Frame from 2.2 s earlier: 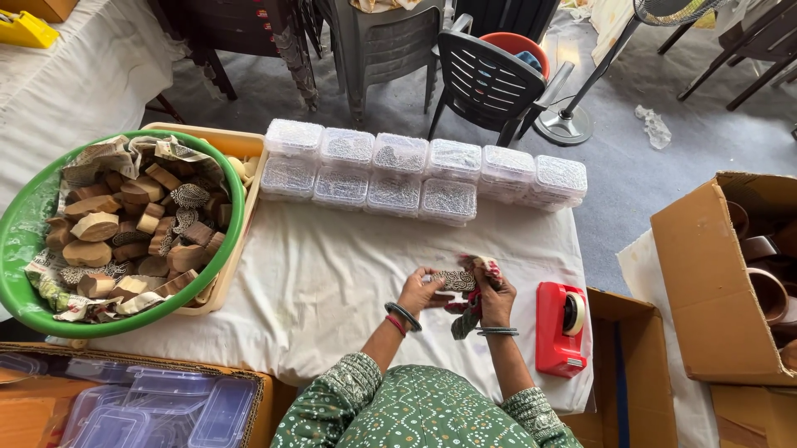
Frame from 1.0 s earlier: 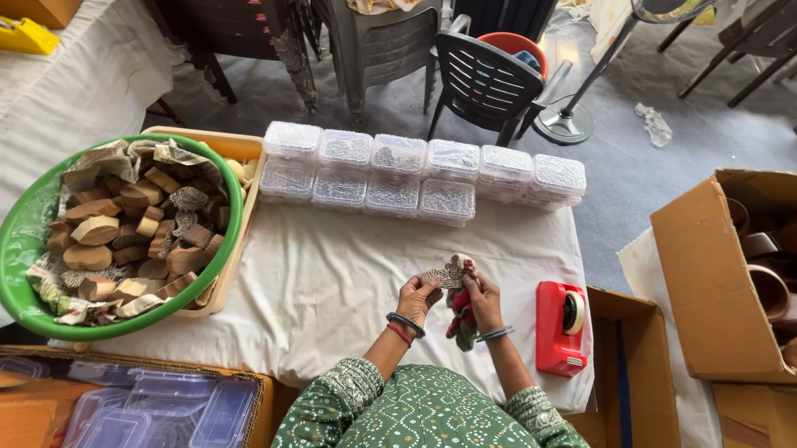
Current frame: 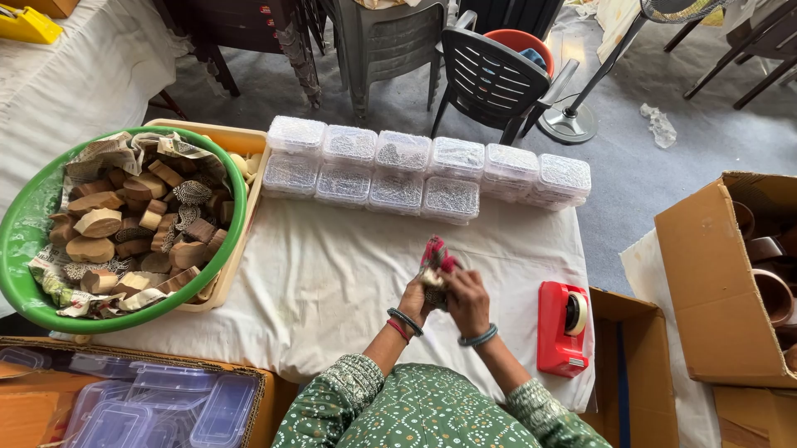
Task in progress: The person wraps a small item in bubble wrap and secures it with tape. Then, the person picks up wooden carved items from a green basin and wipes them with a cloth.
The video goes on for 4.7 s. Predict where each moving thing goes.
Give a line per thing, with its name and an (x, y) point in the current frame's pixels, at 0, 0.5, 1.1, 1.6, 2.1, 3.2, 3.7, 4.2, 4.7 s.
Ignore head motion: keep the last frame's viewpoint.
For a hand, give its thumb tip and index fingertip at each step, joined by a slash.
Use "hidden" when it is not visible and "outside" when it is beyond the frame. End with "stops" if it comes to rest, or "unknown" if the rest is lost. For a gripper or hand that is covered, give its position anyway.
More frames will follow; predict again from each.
red and green patterned cloth: (436, 270) (478, 287) (452, 286) (463, 298) (457, 293) (449, 315) (464, 296) (470, 307) (471, 285)
oblong carved wooden block: (433, 277) (439, 280) (439, 287) (456, 279) (441, 258) (442, 260) (455, 267) (445, 271) (444, 278)
left hand: (430, 271)/(441, 270) (447, 295)/(440, 267) (444, 292)/(440, 282) (446, 275)/(452, 284) (440, 263)/(441, 262) (437, 269)/(430, 269) (458, 278)/(457, 280) (450, 281)/(438, 264) (453, 285)/(441, 266)
right hand: (446, 293)/(440, 276) (482, 277)/(480, 270) (461, 279)/(455, 273) (476, 268)/(472, 261) (444, 288)/(456, 274) (455, 311)/(448, 297) (465, 276)/(461, 272) (469, 294)/(464, 291) (472, 278)/(472, 274)

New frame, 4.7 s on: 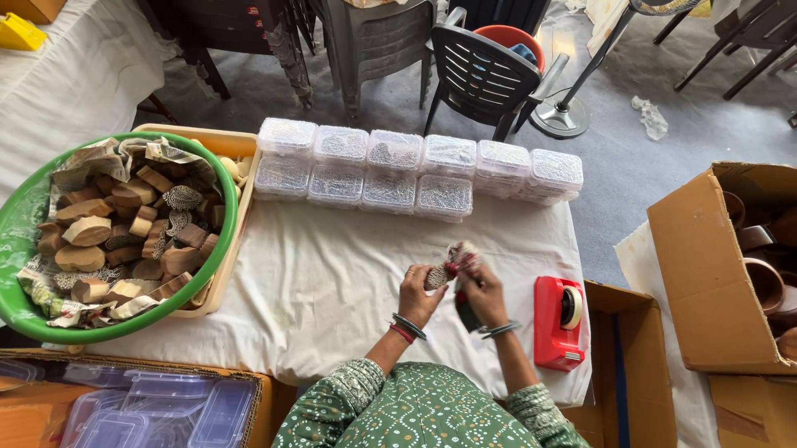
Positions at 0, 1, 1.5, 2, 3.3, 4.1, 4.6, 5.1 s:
red and green patterned cloth: (463, 284) (459, 299) (430, 280) (469, 284) (465, 316) (468, 318) (468, 318) (456, 305)
oblong carved wooden block: (436, 277) (441, 276) (439, 276) (437, 277) (427, 273) (498, 271) (490, 262) (491, 262)
left hand: (446, 284)/(433, 265) (444, 282)/(442, 264) (434, 285)/(417, 248) (437, 281)/(429, 260) (439, 290)/(429, 269) (438, 306)/(428, 282) (374, 333)/(368, 321) (353, 322)/(349, 313)
right hand: (465, 276)/(464, 272) (462, 278)/(457, 276) (436, 298)/(431, 290) (470, 273)/(464, 265) (467, 305)/(461, 297) (485, 280)/(502, 261) (485, 273)/(498, 255) (462, 323)/(468, 296)

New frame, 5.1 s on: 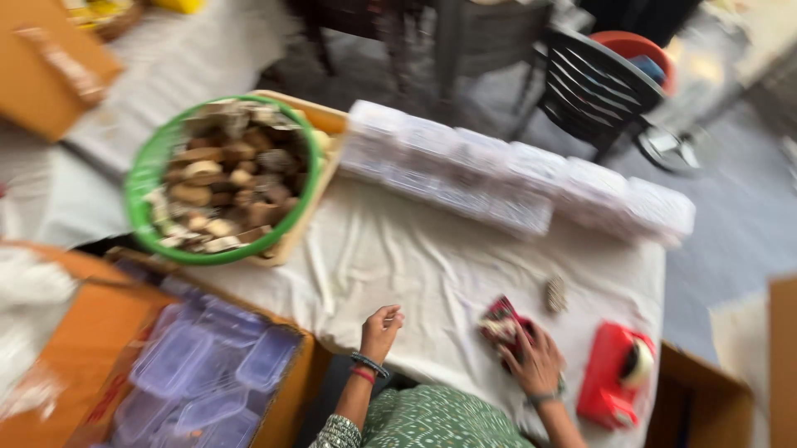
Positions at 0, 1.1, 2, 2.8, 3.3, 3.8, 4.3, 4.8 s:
red and green patterned cloth: (503, 327) (532, 316) stops
brown wooden block: hidden hidden hidden (264, 207) (289, 189) (402, 268) hidden hidden
white-patterned carved wooden block: (275, 162) hidden (260, 161) stops
left hand: (398, 314)/(396, 305) (290, 175)/(288, 143) (258, 165)/(248, 156) (269, 202)/(251, 196) (290, 206)/(281, 183) (386, 241)/(390, 224) (466, 345)/(464, 326) (508, 371)/(510, 352)
right hand: (505, 348)/(518, 323) (547, 340)/(559, 338) (551, 336)/(562, 336) (551, 337)/(562, 336) (550, 337)/(561, 338) (533, 332)/(545, 333) (534, 339)/(546, 335) (553, 369)/(566, 345)

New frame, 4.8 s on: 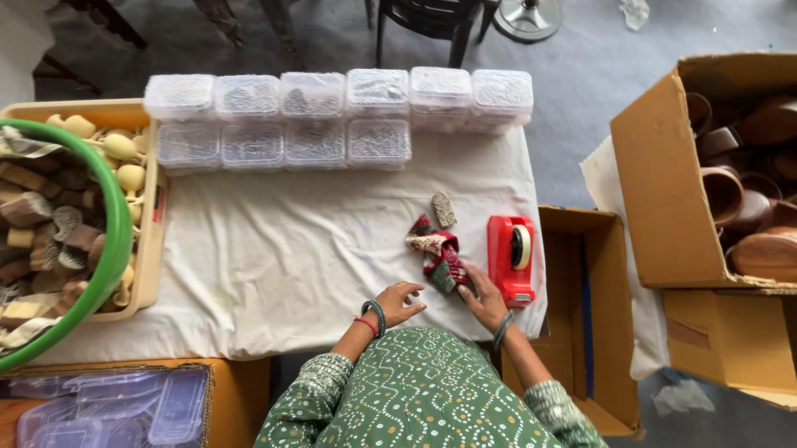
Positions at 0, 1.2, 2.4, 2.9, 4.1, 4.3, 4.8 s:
pale-sided wooden block: (34, 309) (34, 309) hidden hidden (36, 293) (11, 276) outside
left hand: (424, 308)/(422, 288) (362, 305)/(365, 294) (69, 223)/(67, 232) (77, 241)/(50, 227) (42, 303)/(39, 276) (22, 283)/(13, 267) outside
right hand: (461, 289)/(466, 263) (435, 289)/(453, 273) (432, 256)/(439, 245) (433, 259)/(440, 248) (436, 259)/(441, 253) (433, 256)/(440, 252) (430, 255)/(437, 247)

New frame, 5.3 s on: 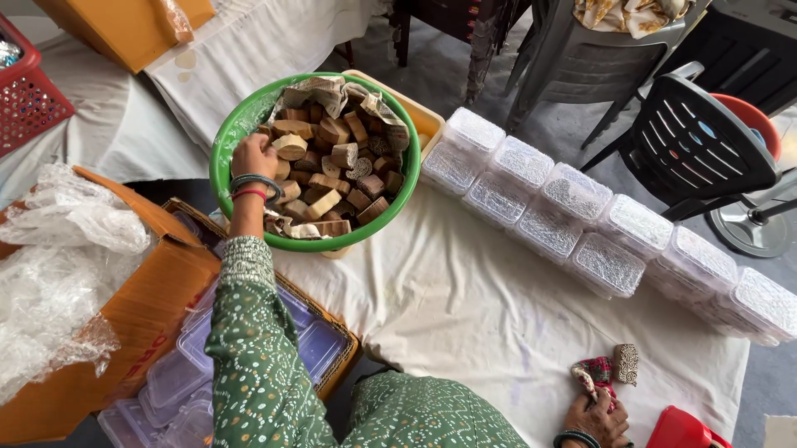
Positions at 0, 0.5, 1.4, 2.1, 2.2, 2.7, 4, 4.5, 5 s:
red and green patterned cloth: (595, 378) (595, 378) (584, 383) (570, 368) (574, 370) (586, 366) (578, 421) (593, 374) (539, 330)
leaf-shaped carved wooden block: (290, 147) (288, 151) (467, 268) (549, 361) (554, 365) (546, 365) (562, 393) (550, 372) (515, 340)
left hand: (273, 148)/(272, 141) (303, 150)/(270, 146) (451, 248)/(473, 254) (531, 335)/(544, 343) (538, 337)/(551, 346) (532, 325)/(544, 345) (546, 360)/(554, 382) (537, 344)/(548, 367) (518, 313)/(527, 337)
right hand: (585, 393)/(596, 393) (581, 396)/(594, 391) (580, 387)/(589, 388) (566, 372)/(573, 370) (572, 372)/(578, 370) (589, 373)/(596, 374) (580, 411)/(575, 405) (580, 377)/(581, 370) (539, 334)/(548, 333)

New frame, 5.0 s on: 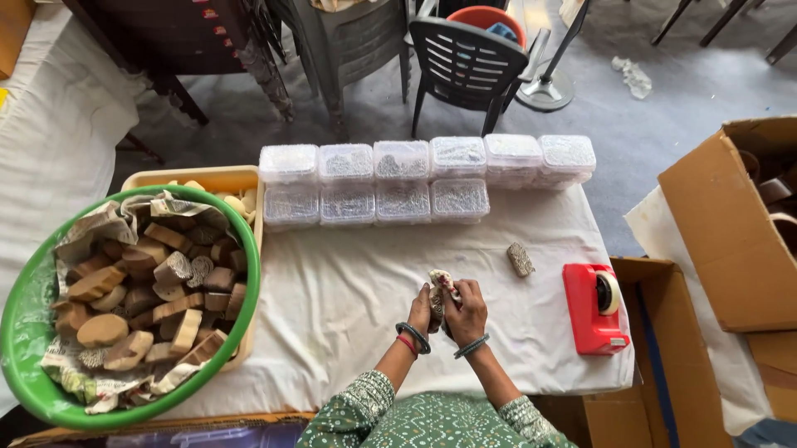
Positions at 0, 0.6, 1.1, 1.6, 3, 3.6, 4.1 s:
red and green patterned cloth: (443, 289) (442, 292) (449, 280) (482, 263) (489, 305) (505, 281) (506, 285)
leaf-shaped carved wooden block: (435, 307) (430, 297) (439, 286) (465, 289) (467, 299) (498, 291) (481, 260)
left hand: (425, 280)/(445, 293) (420, 276)/(438, 291) (430, 269)/(448, 280) (449, 267)/(463, 277) (457, 288)/(469, 295) (490, 274)/(501, 281) (476, 270)/(471, 265)
right hand: (446, 291)/(452, 286) (440, 292)/(444, 288) (450, 284)/(454, 279) (488, 265)/(493, 265) (484, 310)/(485, 296) (504, 267)/(499, 268) (506, 268)/(506, 264)

